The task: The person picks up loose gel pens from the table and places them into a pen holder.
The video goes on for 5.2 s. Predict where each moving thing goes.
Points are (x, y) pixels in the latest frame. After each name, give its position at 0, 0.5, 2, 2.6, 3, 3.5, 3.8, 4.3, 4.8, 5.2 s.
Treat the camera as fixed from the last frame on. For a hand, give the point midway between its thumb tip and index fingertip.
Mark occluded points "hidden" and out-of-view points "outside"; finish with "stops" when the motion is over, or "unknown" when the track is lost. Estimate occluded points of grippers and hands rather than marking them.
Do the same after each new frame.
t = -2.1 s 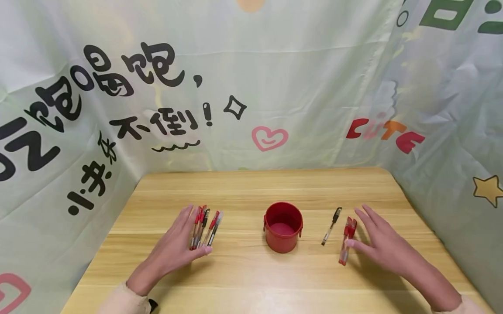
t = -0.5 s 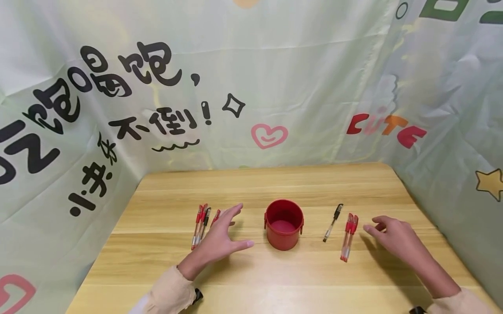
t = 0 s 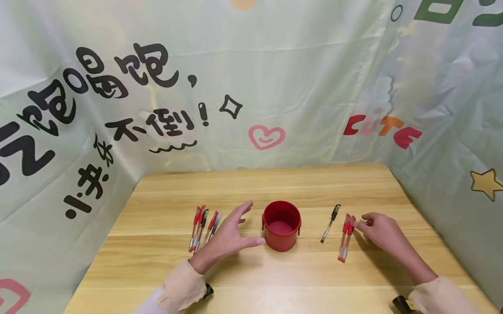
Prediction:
red gel pen: (348, 239) (348, 239) (363, 245) (366, 245) (366, 239) (360, 222) (348, 210) (323, 194) (302, 189) (284, 201)
left hand: (263, 221) (274, 219) (287, 222) (285, 223) (282, 223) stops
right hand: (365, 221) (359, 223) (359, 229) (360, 231) (357, 225) (357, 206) (347, 194) (327, 179) (309, 177) (288, 190)

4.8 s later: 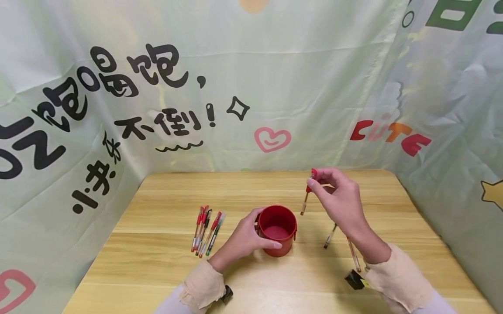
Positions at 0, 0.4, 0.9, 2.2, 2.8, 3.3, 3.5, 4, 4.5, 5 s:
red gel pen: (307, 192) (289, 203) (277, 217) (267, 228) (265, 231) (268, 226) stops
right hand: (314, 180) (293, 193) (276, 214) (270, 230) (271, 232) (277, 225) (285, 218) (316, 204) (333, 206) (340, 208)

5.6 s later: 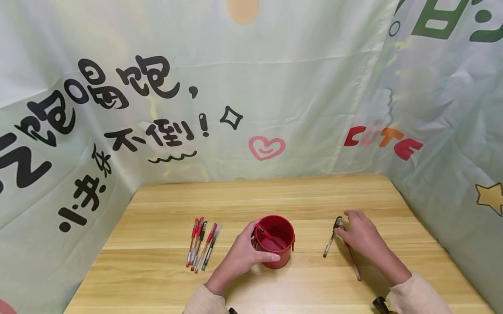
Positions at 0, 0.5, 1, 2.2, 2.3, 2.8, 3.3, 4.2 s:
red gel pen: (351, 256) (351, 255) (351, 254) (355, 254) (356, 254) (356, 255) (353, 247) (333, 230)
right hand: (346, 223) (348, 227) (350, 235) (349, 237) (348, 236) (346, 235) (347, 227) (331, 212)

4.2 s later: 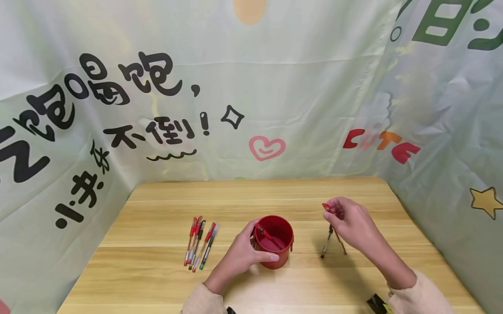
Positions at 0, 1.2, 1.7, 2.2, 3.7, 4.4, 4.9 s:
red gel pen: (336, 229) (300, 212) (286, 217) (276, 227) (267, 233) (264, 235) (263, 232)
right hand: (330, 213) (306, 201) (291, 209) (276, 220) (270, 238) stops

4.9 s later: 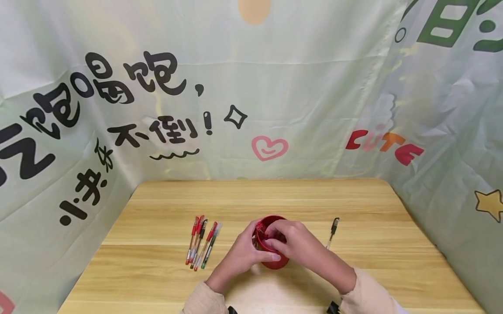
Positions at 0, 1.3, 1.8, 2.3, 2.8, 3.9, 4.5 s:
black gel pen: (332, 235) (332, 235) (332, 235) (332, 235) (329, 239) (345, 246) (342, 248)
right hand: (271, 241) (312, 209) (330, 207) (338, 211) (338, 217) (342, 228) (338, 231)

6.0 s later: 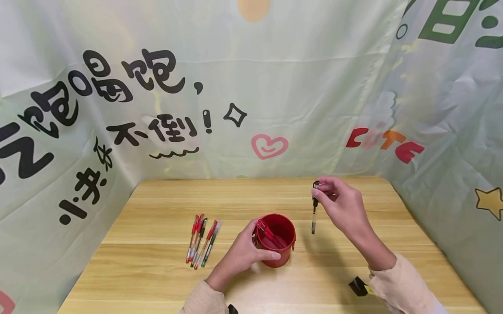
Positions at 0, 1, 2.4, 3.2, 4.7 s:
black gel pen: (314, 208) (283, 212) (265, 230) (262, 233) (266, 236)
right hand: (320, 188) (290, 203) (267, 233) (268, 235) (284, 237)

